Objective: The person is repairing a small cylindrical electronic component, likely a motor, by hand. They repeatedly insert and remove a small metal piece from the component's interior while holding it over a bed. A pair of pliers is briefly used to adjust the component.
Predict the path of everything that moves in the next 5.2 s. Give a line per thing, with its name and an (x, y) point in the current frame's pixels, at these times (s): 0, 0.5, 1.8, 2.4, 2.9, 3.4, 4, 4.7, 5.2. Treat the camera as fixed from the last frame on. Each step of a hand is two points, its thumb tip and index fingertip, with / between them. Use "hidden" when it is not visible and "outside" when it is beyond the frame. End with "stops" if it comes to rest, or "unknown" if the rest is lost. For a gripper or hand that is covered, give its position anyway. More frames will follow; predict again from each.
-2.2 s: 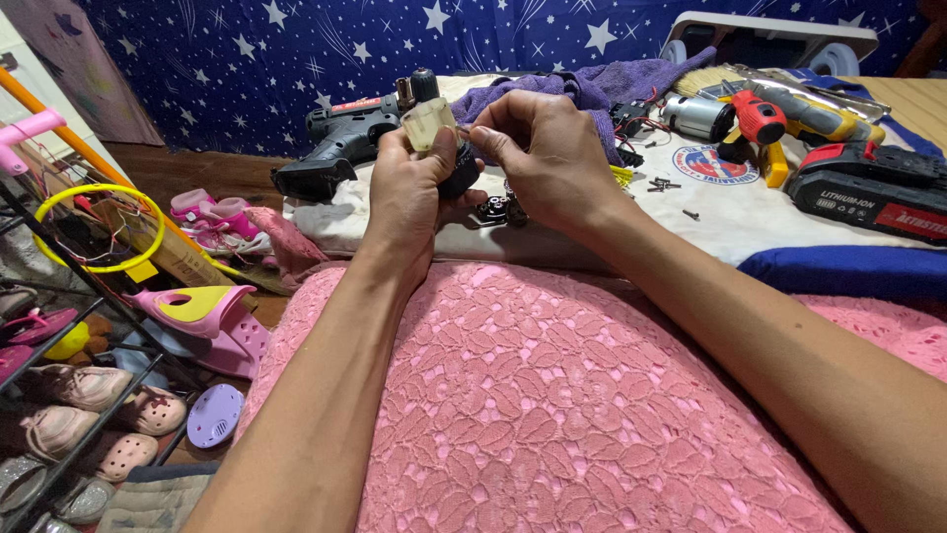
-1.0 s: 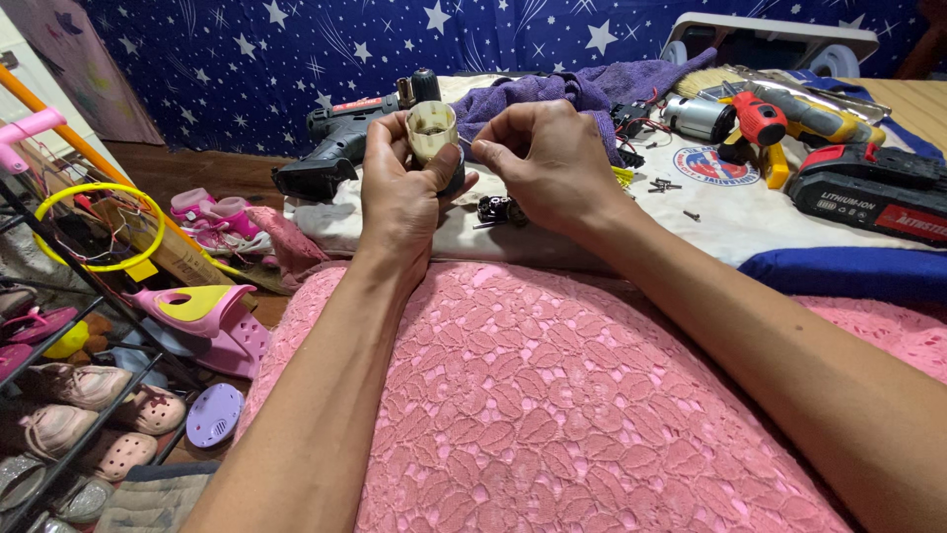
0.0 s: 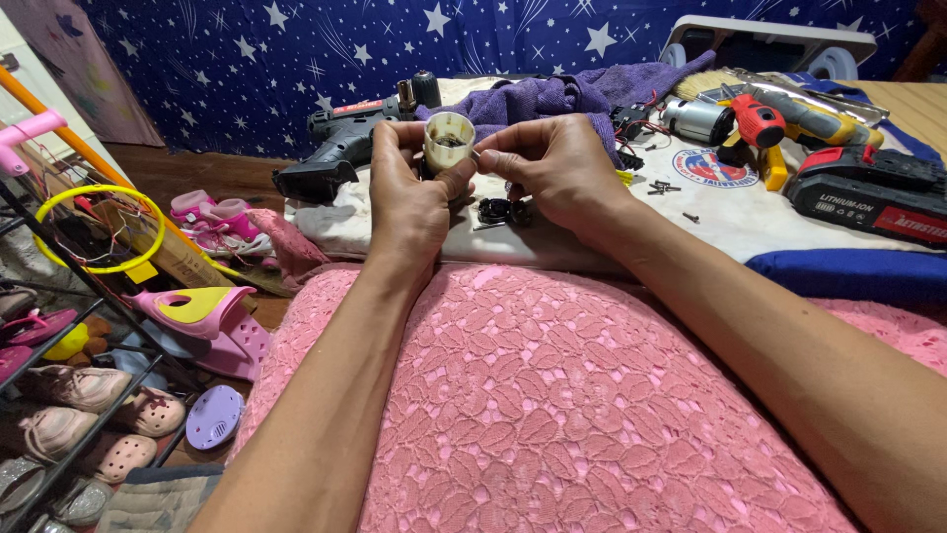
cream and black cylindrical drill gearbox: (448, 144) (455, 146) (449, 149) (450, 150) (446, 146) (453, 148) (454, 148) (435, 141) (423, 135)
left hand: (476, 154)/(434, 135) (486, 162)/(451, 118) (445, 141)/(448, 120) (455, 142)/(442, 119) (450, 139)/(438, 114) (460, 134)/(450, 125) (451, 139)/(455, 129) (456, 145)/(440, 111) (444, 140)/(420, 113)
right hand: (480, 158)/(477, 155) (482, 153)/(480, 155) (478, 156)/(482, 166) (476, 164)/(483, 169) (472, 154)/(478, 162) (478, 159)/(482, 161) (479, 158)/(482, 154) (502, 219)/(486, 212) (493, 223)/(488, 214)

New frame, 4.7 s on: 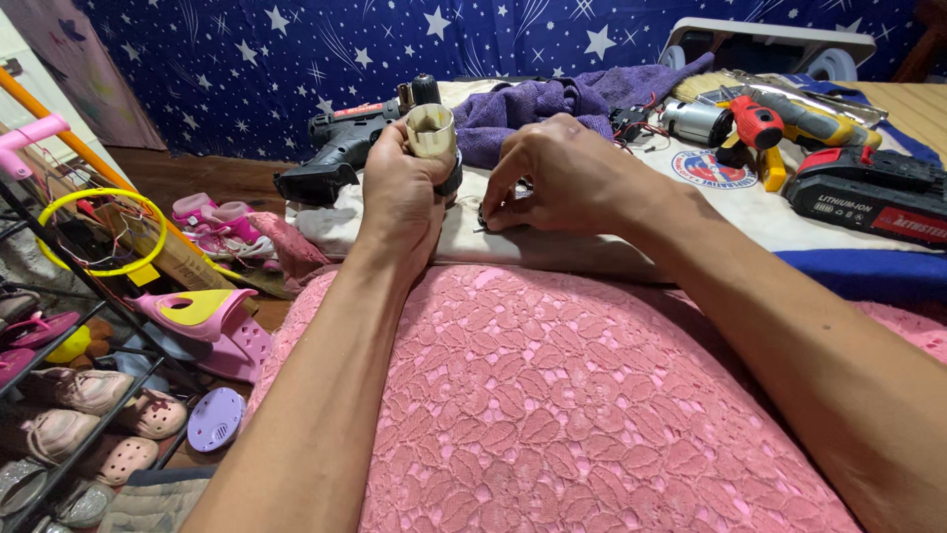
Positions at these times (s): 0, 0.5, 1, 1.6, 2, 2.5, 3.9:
small metal pin: (485, 230) hidden hidden hidden (487, 141) (467, 144) (458, 149)
left hand: (454, 148)/(439, 114) (443, 142)/(420, 115) (439, 140)/(422, 123) (450, 147)/(429, 127) (455, 152)/(437, 122) (408, 125)/(431, 116) (420, 127)/(423, 137)
right hand: (500, 221)/(485, 213) (492, 224)/(487, 215) (484, 234)/(497, 224) (504, 145)/(516, 141) (494, 137)/(492, 132) (478, 133)/(479, 136) (467, 156)/(465, 150)

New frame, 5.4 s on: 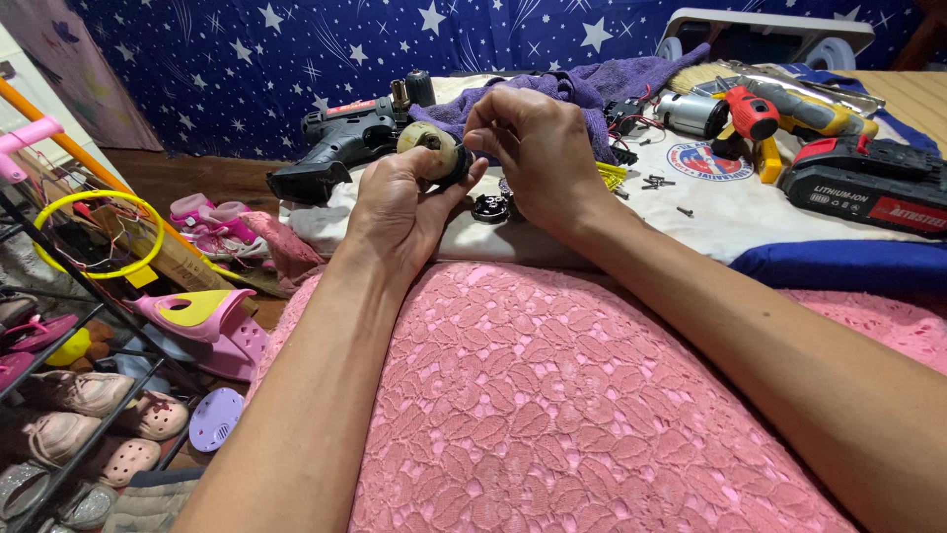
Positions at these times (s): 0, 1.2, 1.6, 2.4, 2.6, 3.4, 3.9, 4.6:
cream and black cylindrical drill gearbox: (434, 152) (450, 154) (455, 153) (467, 142) (465, 138) (468, 156) (471, 151) (485, 152)
left hand: (441, 158)/(448, 137) (463, 161)/(457, 132) (468, 159)/(464, 134) (485, 143)/(496, 144) (482, 145)/(482, 142) (481, 164)/(452, 130) (486, 148)/(480, 134) (498, 138)/(500, 145)
right hand: (476, 128)/(480, 130) (486, 138)/(489, 143) (486, 131)/(488, 138) (490, 113)/(494, 118) (488, 109)/(494, 116) (489, 122)/(502, 134) (495, 122)/(500, 129) (501, 114)/(498, 114)

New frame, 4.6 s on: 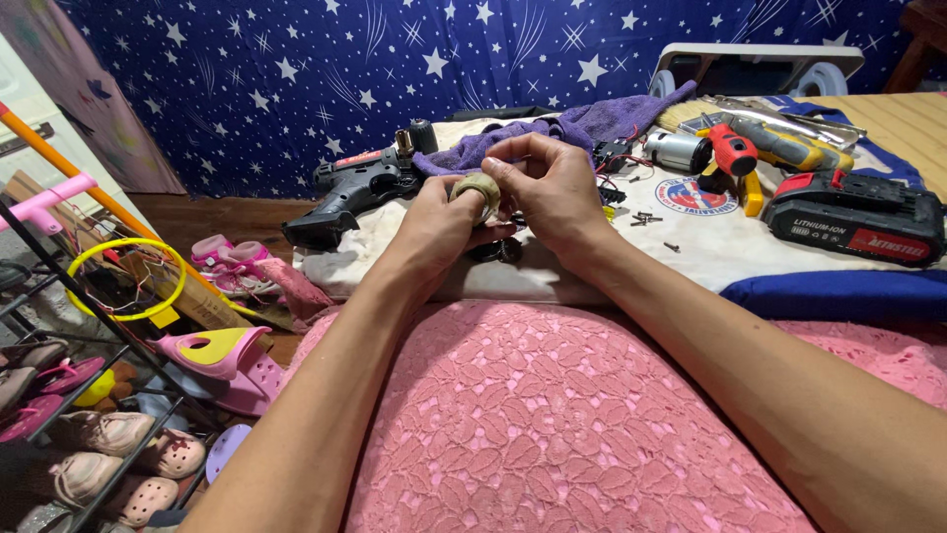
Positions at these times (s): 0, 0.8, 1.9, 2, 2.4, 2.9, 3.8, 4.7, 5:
cream and black cylindrical drill gearbox: (476, 197) (471, 201) (472, 206) (475, 207) (474, 203) (476, 216) (453, 183) (441, 176) (443, 176)
small metal pin: hidden hidden hidden hidden hidden hidden (500, 153) (459, 159) (459, 158)
left hand: (488, 184)/(491, 189) (490, 192)/(504, 208) (493, 196)/(500, 207) (490, 199)/(487, 201) (482, 202)/(473, 192) (489, 209)/(477, 192) (464, 177)/(473, 180) (446, 165)/(459, 158) (443, 163)/(464, 159)
right hand: (489, 164)/(486, 163) (482, 165)/(487, 170) (482, 172)/(483, 174) (482, 168)/(482, 177) (482, 172)/(506, 187) (481, 182)/(503, 193) (505, 132)/(502, 151) (471, 162)/(470, 156) (469, 165)/(466, 154)

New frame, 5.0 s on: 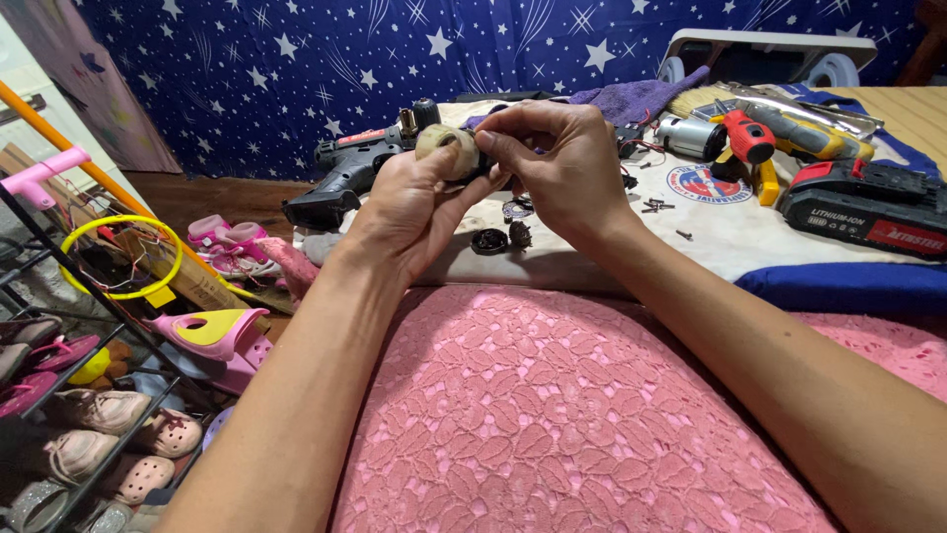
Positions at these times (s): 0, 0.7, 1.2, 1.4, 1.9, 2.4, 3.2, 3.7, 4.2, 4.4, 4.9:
cream and black cylindrical drill gearbox: (451, 154) (448, 151) (448, 152) (449, 158) (458, 163) (465, 171) (449, 176) stops
small metal pin: (471, 133) (472, 134) (470, 144) (470, 148) hidden hidden (474, 170) (474, 173) (474, 176) (474, 170) hidden
left hand: (453, 140)/(474, 136) (449, 134)/(466, 125) (456, 136)/(468, 130) (465, 148)/(474, 150) (472, 153)/(475, 157) (475, 171)/(472, 168) (452, 165)/(460, 174) (458, 165)/(466, 177) (452, 164)/(463, 176) (458, 164)/(467, 174) (462, 178)/(464, 184)
right hand: (481, 141)/(478, 130) (482, 134)/(479, 121) (476, 143)/(480, 134) (479, 151)/(477, 143) (481, 156)/(478, 160) (488, 165)/(492, 162) (484, 173)/(489, 191) (481, 183)/(483, 184) (478, 176)/(479, 180) stops

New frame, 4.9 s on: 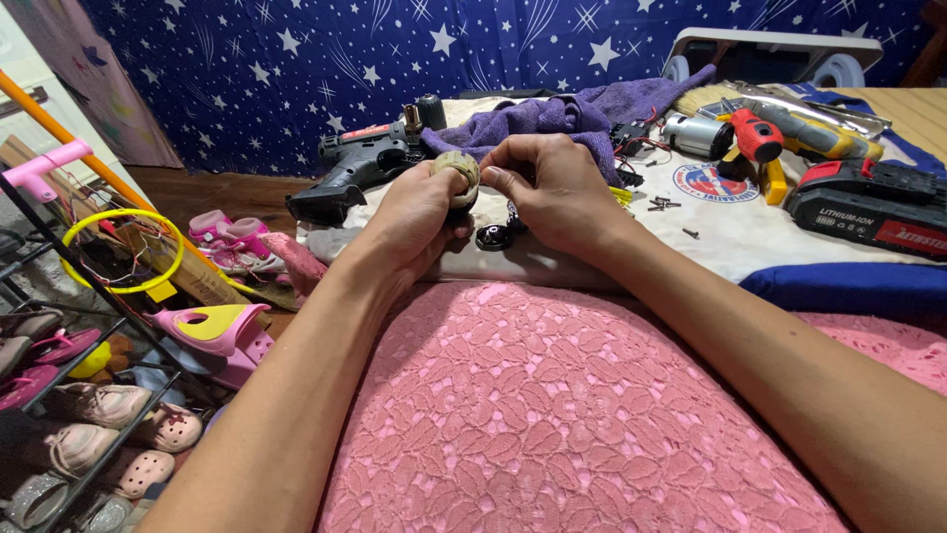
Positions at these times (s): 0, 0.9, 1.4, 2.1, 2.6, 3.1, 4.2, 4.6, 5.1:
cream and black cylindrical drill gearbox: (457, 179) (461, 175) (454, 177) (460, 157) (460, 160) (447, 151) (451, 156) (455, 155) (486, 154)
left hand: (467, 175)/(468, 180) (471, 167)/(477, 178) (469, 163)/(472, 170) (486, 185)/(456, 136) (488, 189)/(462, 131) (481, 169)/(448, 147) (444, 166)/(470, 128) (460, 133)/(473, 138) (483, 135)/(476, 138)
right hand: (485, 174)/(486, 171) (487, 175)/(491, 175) (480, 166)/(478, 165) (484, 168)/(478, 168) (484, 176)/(477, 171) (480, 170)/(480, 164) (482, 152)/(473, 138) (480, 158)/(456, 148) (489, 134)/(474, 116)

